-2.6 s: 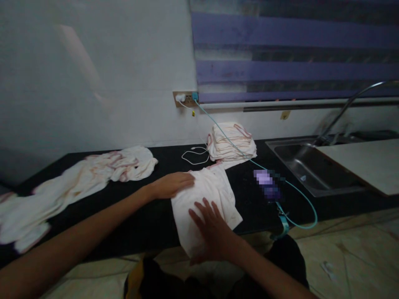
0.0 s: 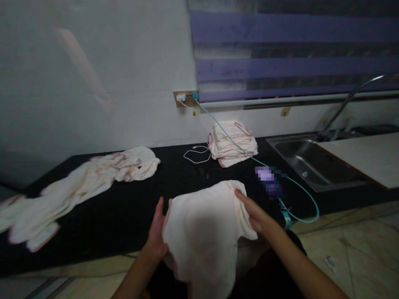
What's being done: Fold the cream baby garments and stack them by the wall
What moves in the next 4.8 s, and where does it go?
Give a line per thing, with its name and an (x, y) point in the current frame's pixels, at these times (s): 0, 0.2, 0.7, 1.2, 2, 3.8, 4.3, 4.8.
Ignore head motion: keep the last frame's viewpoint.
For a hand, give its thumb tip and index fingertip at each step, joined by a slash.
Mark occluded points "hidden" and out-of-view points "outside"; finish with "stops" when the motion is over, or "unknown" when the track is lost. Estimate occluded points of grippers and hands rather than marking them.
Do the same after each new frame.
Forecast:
cream baby garment with pink trim: (204, 231) (211, 222) (209, 220) (208, 207) (215, 150) (228, 139) stops
left hand: (167, 205)/(190, 200) (183, 208)/(195, 204) (187, 217)/(199, 205) unknown
right hand: (233, 193)/(223, 200) (230, 197)/(226, 199) (230, 199)/(227, 197) (222, 183)/(220, 183) unknown

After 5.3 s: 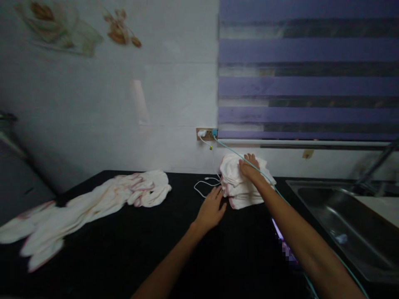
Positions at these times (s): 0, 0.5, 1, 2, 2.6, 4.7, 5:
cream long-sleeved shirt with pink trim: (140, 189) (140, 189) (140, 189) (140, 189) (140, 189) (169, 215) (163, 216)
cream baby garment with pink trim: (69, 219) (69, 219) (69, 219) (69, 219) (69, 219) (78, 238) hidden
left hand: (225, 205)/(226, 192) (203, 229)/(203, 216) (203, 230)/(203, 217) (197, 231)/(201, 229) (171, 208)/(165, 202) (170, 232)/(167, 224) unknown
right hand: (241, 162)/(244, 158) (223, 240)/(226, 225) (224, 239)/(227, 224) (235, 235)/(231, 239) (232, 237)/(230, 247) (230, 237)/(231, 241) (235, 233)/(237, 243)

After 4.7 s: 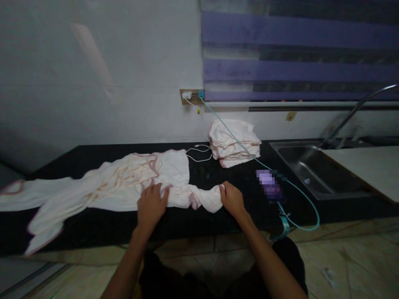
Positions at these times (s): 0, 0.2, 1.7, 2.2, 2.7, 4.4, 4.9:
cream long-sleeved shirt with pink trim: (163, 181) (158, 182) (177, 186) (173, 186) (180, 191) (190, 200) (185, 222)
cream baby garment with pink trim: (72, 195) hidden hidden (71, 207) (98, 181) stops
right hand: (222, 188)/(222, 191) (226, 185)/(227, 192) (238, 184)/(235, 181) (215, 197)/(214, 177) (205, 204)/(205, 205) (218, 209)/(209, 208) (210, 239)/(202, 247)

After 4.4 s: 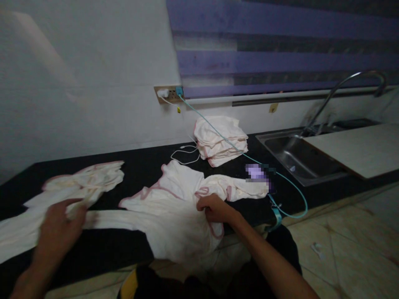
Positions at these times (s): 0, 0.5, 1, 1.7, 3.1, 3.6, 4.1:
cream long-sleeved shirt with pink trim: (178, 209) (175, 234) (178, 226) (201, 238) (175, 227) (195, 255) (199, 251)
right hand: (210, 212)/(200, 214) (203, 247)/(195, 258) (230, 207)/(227, 198) (224, 193)/(231, 183) (227, 230)/(227, 218) (259, 236)/(248, 240) (256, 226)/(245, 227)

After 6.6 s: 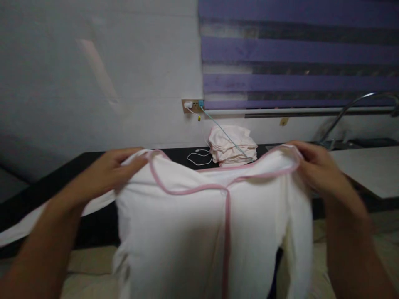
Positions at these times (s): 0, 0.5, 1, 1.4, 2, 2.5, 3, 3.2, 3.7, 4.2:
cream long-sleeved shirt with pink trim: (212, 228) (210, 208) (205, 215) (208, 211) (205, 209) stops
left hand: (151, 155)/(152, 158) (191, 161)/(195, 165) (193, 178)/(196, 171) (214, 180)/(217, 174) (224, 182)/(222, 173) (224, 181)/(223, 173) (223, 180)/(221, 172) stops
right hand: (288, 161)/(277, 162) (236, 161)/(234, 161) (219, 175)/(222, 164) (227, 170)/(223, 163) (239, 189)/(243, 185) (257, 176)/(260, 176) (278, 175)/(276, 176) (276, 171)/(274, 171) (295, 170)/(297, 173) (301, 171)/(303, 171)

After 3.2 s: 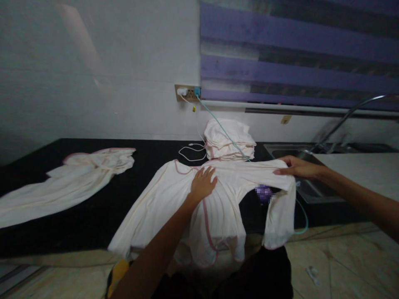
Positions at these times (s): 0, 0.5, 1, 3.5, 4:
left hand: (216, 179)/(215, 170) (216, 179)/(214, 170) (215, 177)/(213, 169) (237, 192)/(230, 178) (217, 196)/(215, 179)
right hand: (276, 176)/(273, 174) (296, 175)/(297, 179) (302, 176)/(303, 177) (300, 163)/(303, 158) (235, 213)/(234, 193)

